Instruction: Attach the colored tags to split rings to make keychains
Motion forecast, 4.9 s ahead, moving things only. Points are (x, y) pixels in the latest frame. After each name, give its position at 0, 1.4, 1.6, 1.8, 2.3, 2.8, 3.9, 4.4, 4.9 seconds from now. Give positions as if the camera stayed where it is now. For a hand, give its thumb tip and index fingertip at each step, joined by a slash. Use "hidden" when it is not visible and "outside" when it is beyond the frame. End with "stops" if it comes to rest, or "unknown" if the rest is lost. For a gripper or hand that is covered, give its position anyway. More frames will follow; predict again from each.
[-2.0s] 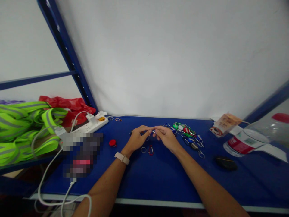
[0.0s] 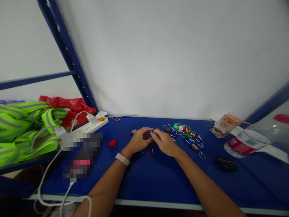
black badge reel: (147, 135) (176, 121) hidden hidden hidden hidden hidden hidden hidden
dark carabiner with silver gate: hidden (173, 140) (173, 140) (173, 140) (169, 145) (163, 148) stops
silver split ring: hidden (168, 135) (168, 135) (168, 135) (168, 135) (168, 135) (168, 135) (157, 142) (155, 141)
black badge reel keychain: (168, 128) (168, 128) (168, 128) (168, 128) (168, 128) hidden (161, 132) (166, 128) (166, 128)
left hand: (153, 137)/(155, 130) (146, 124)/(147, 126) (139, 122)/(141, 123) (133, 121)/(136, 123) (133, 123)/(135, 124) (134, 123)/(137, 124) stops
right hand: (152, 134)/(153, 138) (179, 119)/(176, 124) (187, 121)/(185, 127) (184, 123)/(183, 127) (166, 141)/(168, 143) (165, 133)/(163, 135) (166, 131)/(164, 131) (157, 139)/(157, 141) (158, 138)/(158, 140)

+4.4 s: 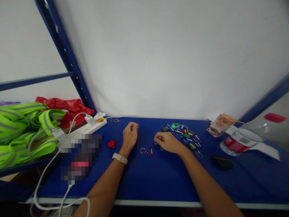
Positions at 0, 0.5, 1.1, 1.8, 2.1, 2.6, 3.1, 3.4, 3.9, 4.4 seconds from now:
black badge reel with metal clip: hidden (137, 133) (139, 131) (141, 131) (142, 132) (143, 133) (143, 136) (144, 136) hidden hidden
dark carabiner with silver gate: (162, 149) (162, 149) (162, 148) (163, 148) (161, 147) (161, 140) (157, 137) (155, 137) stops
left hand: (136, 125)/(138, 126) (134, 125)/(137, 125) (142, 132)/(140, 128) (144, 134)/(144, 127) (145, 135)/(145, 128) (145, 136)/(146, 129) (151, 137)/(152, 136) (154, 137)/(154, 136) (153, 137)/(152, 137) (153, 135)/(151, 136)
right hand: (156, 139)/(156, 141) (157, 139)/(157, 141) (155, 143)/(155, 141) (161, 144)/(163, 144) (162, 149)/(164, 149) (161, 139)/(161, 141) (157, 135)/(159, 138) (155, 135)/(156, 138) (153, 137)/(154, 139) (153, 136)/(153, 134)

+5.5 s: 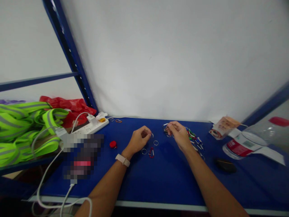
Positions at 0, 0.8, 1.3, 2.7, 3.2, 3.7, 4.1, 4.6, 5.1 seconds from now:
black badge reel with metal clip: (144, 134) (144, 135) (148, 135) (151, 136) (152, 137) (141, 124) (132, 125) (137, 128) (140, 129)
dark carabiner with silver gate: (166, 126) (161, 130) (156, 131) (154, 134) (154, 133) (146, 124) (139, 121) (144, 124) (147, 128)
silver split ring: (152, 136) (147, 145) (147, 145) (147, 145) (147, 145) (147, 145) (147, 145) (148, 145) (153, 134)
left hand: (151, 134)/(151, 135) (147, 138)/(145, 131) (153, 138)/(151, 131) (157, 141)/(154, 137) (158, 144)/(154, 141) (146, 127)/(144, 124) (141, 123)/(137, 117) (147, 127)/(144, 123) (149, 130)/(147, 125)
right hand: (168, 124)/(168, 126) (162, 129)/(161, 127) (158, 131)/(159, 130) (157, 133)/(157, 133) (157, 132)/(157, 131) (157, 133)/(155, 132) (150, 147)/(149, 147) (150, 146)/(150, 147) (155, 134)/(154, 135)

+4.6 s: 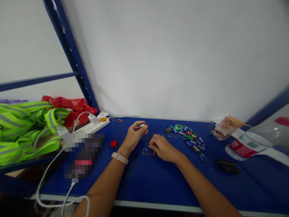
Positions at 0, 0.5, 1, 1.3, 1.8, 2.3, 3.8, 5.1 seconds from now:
black badge reel with metal clip: (138, 127) (141, 129) (142, 130) (143, 131) (143, 131) (144, 132) hidden (140, 130)
dark carabiner with silver gate: (145, 124) (147, 127) (149, 130) (150, 130) (151, 132) (152, 133) (154, 135) (170, 125)
silver split ring: (149, 145) (154, 133) (155, 132) (154, 132) (154, 134) (153, 135) hidden hidden
left hand: (148, 127)/(145, 123) (149, 130)/(147, 125) (152, 131)/(150, 128) (153, 132)/(150, 128) (153, 133)/(151, 129) (154, 134)/(152, 131) (154, 133)/(152, 138) (146, 131)/(146, 129)
right hand: (151, 145)/(151, 147) (156, 134)/(155, 135) (157, 131)/(157, 130) (156, 132)/(156, 131) (155, 134)/(155, 134) (154, 135)/(153, 135) (157, 135)/(157, 136) (173, 125)/(172, 124)

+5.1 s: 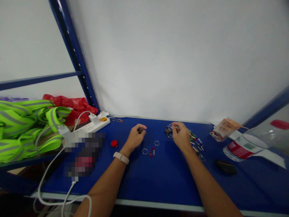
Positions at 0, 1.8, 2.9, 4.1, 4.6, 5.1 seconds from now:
black badge reel with metal clip: (140, 130) (141, 130) (145, 134) stops
dark carabiner with silver gate: (170, 126) hidden (156, 132) stops
left hand: (146, 131)/(147, 129) (149, 131)/(149, 128) (151, 136)/(152, 134) (152, 138)/(152, 136) (152, 137)/(152, 135) (152, 136)/(152, 134)

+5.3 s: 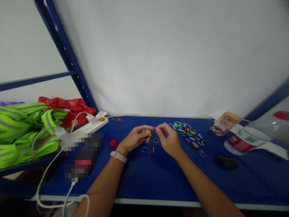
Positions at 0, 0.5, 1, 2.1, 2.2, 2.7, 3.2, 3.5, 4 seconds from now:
left hand: (151, 133)/(154, 131) (154, 134)/(151, 139) stops
right hand: (157, 129)/(157, 131) (160, 125)/(160, 128) (166, 124)/(166, 127) (163, 124)/(163, 127) (160, 125)/(160, 129) (158, 126)/(157, 128) (158, 127)/(156, 129) stops

